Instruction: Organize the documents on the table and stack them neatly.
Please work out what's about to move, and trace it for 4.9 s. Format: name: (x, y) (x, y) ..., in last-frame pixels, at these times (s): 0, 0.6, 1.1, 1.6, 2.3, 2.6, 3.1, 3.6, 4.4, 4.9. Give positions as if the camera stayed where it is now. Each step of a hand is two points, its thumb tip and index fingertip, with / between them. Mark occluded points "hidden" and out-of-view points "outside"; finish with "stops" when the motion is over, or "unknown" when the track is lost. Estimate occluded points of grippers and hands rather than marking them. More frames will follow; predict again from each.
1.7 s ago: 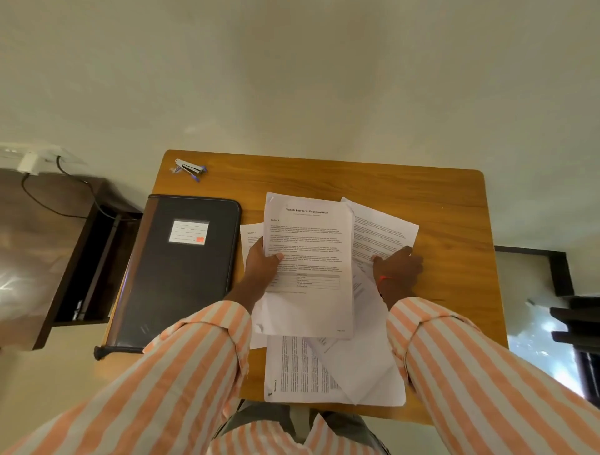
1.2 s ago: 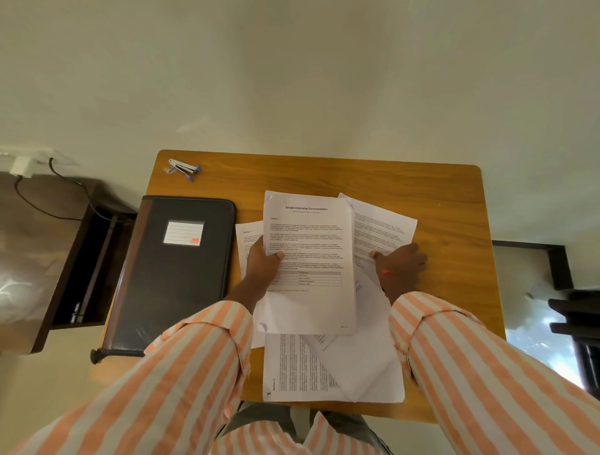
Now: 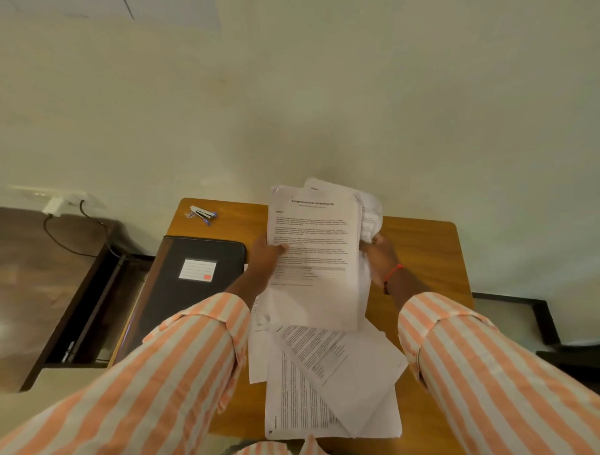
stack of printed papers with title page: (314, 258) (305, 264) (307, 253) (305, 246) (272, 287) (257, 303) (258, 309) (264, 310) (307, 309) (350, 292)
printed paper sheet: (342, 364) (342, 364) (342, 364) (342, 364) (332, 364) (331, 349) (329, 278) (330, 271) (337, 250) (337, 250)
printed paper sheet: (314, 399) (314, 399) (314, 399) (314, 399) (314, 399) (314, 399) (314, 399) (314, 399) (314, 399) (313, 317)
left hand: (287, 246)/(286, 235) (274, 252)/(276, 243) (284, 261)/(276, 241) (279, 256)/(276, 253) (240, 279)/(239, 270) (225, 296)/(225, 289) (228, 299)/(229, 293) (237, 299)/(239, 293) (281, 297)/(282, 292) (276, 315)/(250, 309)
right hand: (348, 243)/(351, 240) (332, 249)/(333, 247) (333, 262)/(341, 241) (329, 259)/(331, 246) (331, 302)/(325, 304) (309, 371)/(318, 318) (308, 286)/(338, 261) (305, 301)/(326, 271) (333, 289)/(335, 286) (377, 275)/(384, 267)

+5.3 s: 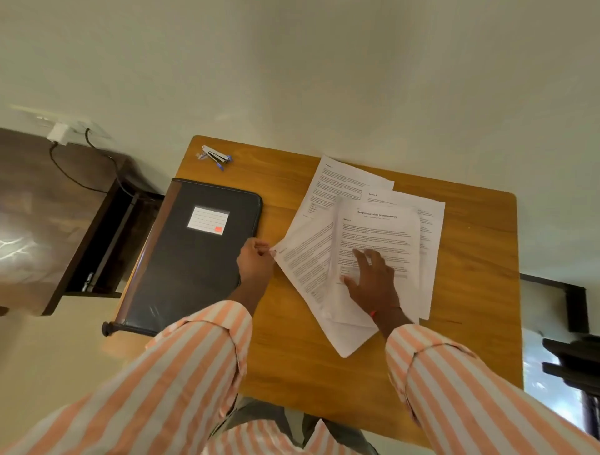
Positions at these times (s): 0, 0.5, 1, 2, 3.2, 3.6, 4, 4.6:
stack of printed papers with title page: (375, 262) (374, 266) (370, 268) (361, 255) (337, 203) (326, 208) (317, 196) (317, 194)
printed paper sheet: (328, 206) (328, 206) (328, 206) (345, 175) (292, 135) hidden hidden hidden
printed paper sheet: (328, 281) (324, 280) (353, 326) stops
left hand: (270, 251)/(266, 245) (270, 243)/(266, 240) (344, 229)/(331, 228) (314, 202)/(309, 198) (283, 177)/(295, 178) (290, 181)/(288, 173) (284, 180)/(270, 166) (285, 198)/(273, 180)
right hand: (343, 279)/(356, 254) (355, 269)/(368, 250) (400, 240)/(418, 238) (395, 230)/(396, 224) (383, 189)/(380, 180) (370, 188)/(372, 177) (348, 196)/(363, 175) (344, 204)/(355, 185)

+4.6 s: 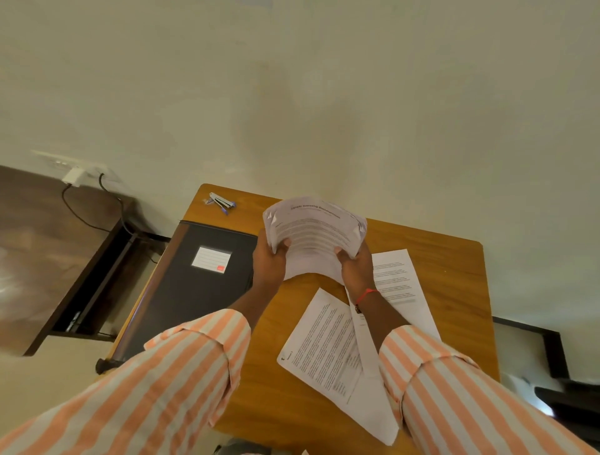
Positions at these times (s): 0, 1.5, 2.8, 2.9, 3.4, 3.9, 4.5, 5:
stack of printed papers with title page: (314, 238) (288, 287) (263, 283) (261, 283) (263, 284) (281, 281) (290, 282) (309, 285)
printed paper sheet: (394, 306) (390, 300) (403, 297) (405, 297) (410, 296) (414, 297) (370, 289) (364, 285)
printed paper sheet: (343, 362) (343, 362) (321, 321) (322, 318) (326, 315) (328, 321) stops
left hand: (287, 241)/(277, 226) (260, 282)/(260, 274) (235, 280)/(235, 272) (233, 280)/(234, 272) (236, 278)/(235, 272) (255, 276)/(253, 269) (265, 278)/(263, 273) (284, 281)/(281, 275)
right hand: (338, 248)/(347, 231) (358, 310)/(356, 294) (332, 300)/(350, 282) (332, 299)/(353, 282) (352, 290)/(370, 284) (377, 297)/(378, 296) (362, 294)/(377, 286) (378, 290)/(375, 286)

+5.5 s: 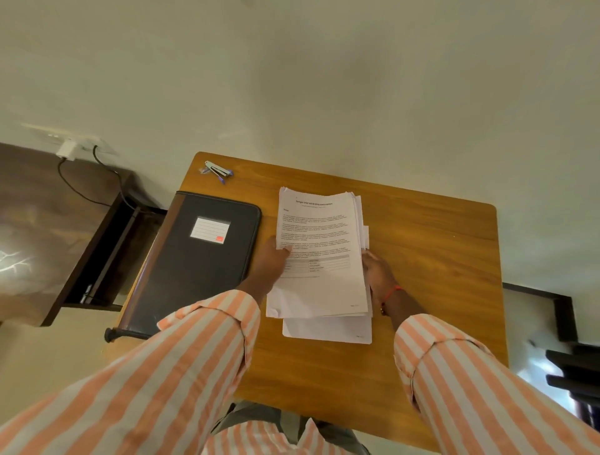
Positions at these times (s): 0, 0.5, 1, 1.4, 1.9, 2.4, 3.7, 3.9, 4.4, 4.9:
stack of printed papers with title page: (319, 253) (334, 209) (332, 215) (327, 215) (329, 270) (330, 279) (334, 223) (331, 223) (325, 223) (321, 241)
left hand: (289, 246)/(289, 238) (299, 221)/(295, 200) (307, 220)/(295, 202) (304, 226)/(294, 213) (302, 258)/(296, 252) (300, 274)/(294, 261) (307, 208)/(292, 187) (298, 207)/(286, 190) (299, 230)/(290, 215) (303, 254)/(300, 239)
right hand: (357, 251)/(346, 251) (359, 232)/(366, 219) (357, 233)/(371, 216) (357, 238)/(363, 229) (364, 276)/(368, 267) (362, 289)/(374, 283) (357, 224)/(372, 206) (355, 223)/(367, 205) (348, 241)/(355, 226) (343, 260)/(348, 246)

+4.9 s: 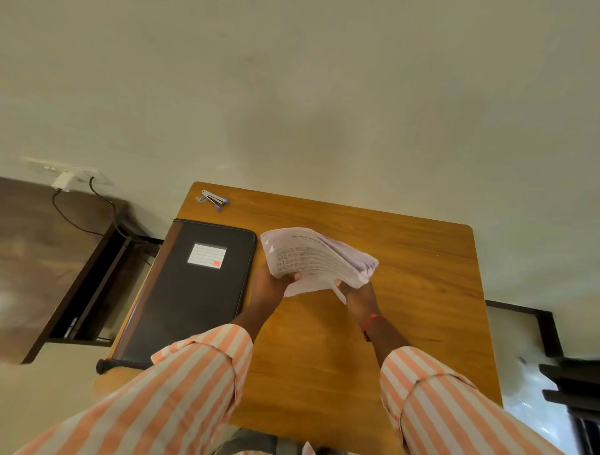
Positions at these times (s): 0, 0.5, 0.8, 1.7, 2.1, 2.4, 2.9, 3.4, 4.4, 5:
stack of printed papers with title page: (316, 262) (317, 276) (318, 281) (310, 270) (317, 248) (317, 252) (315, 258) (317, 246) (301, 272) (314, 248)
left hand: (299, 275)/(297, 261) (297, 288)/(302, 264) (296, 291)/(306, 268) (284, 184)/(285, 204) (280, 203)/(293, 207) (284, 224)/(289, 224) (278, 207)/(284, 209) (286, 222)/(285, 218) (297, 223)/(297, 225) (267, 241)/(264, 242)
right hand: (337, 279)/(341, 266) (362, 242)/(360, 239) (371, 214)/(367, 216) (373, 212)/(363, 209) (370, 214)/(359, 215) (358, 235)/(352, 233) (358, 220)/(360, 220) (344, 234)/(355, 231) (324, 207)/(336, 174) (354, 190)/(346, 199)

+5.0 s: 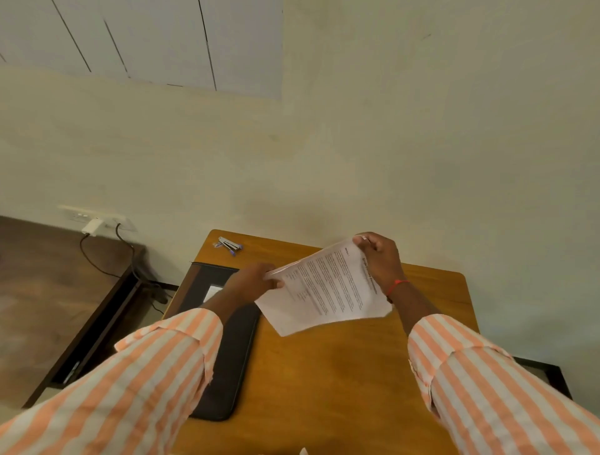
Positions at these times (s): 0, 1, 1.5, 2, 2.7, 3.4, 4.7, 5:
stack of printed papers with title page: (323, 288) (327, 296) (325, 299) (324, 299) (318, 308) (313, 275) (327, 265) (325, 265)
left hand: (281, 281)/(278, 283) (280, 296)/(283, 274) (269, 275)/(272, 274) (265, 264)/(270, 266) (267, 246)/(272, 252) (247, 236)/(254, 235) (280, 275)/(270, 271) (275, 275)/(264, 267)
right hand: (357, 238)/(350, 246) (383, 293)/(374, 295) (384, 290)/(378, 296) (382, 288)/(376, 293) (379, 275)/(372, 279) (370, 293)/(363, 286) (381, 296)/(375, 285) (379, 292)/(374, 284)

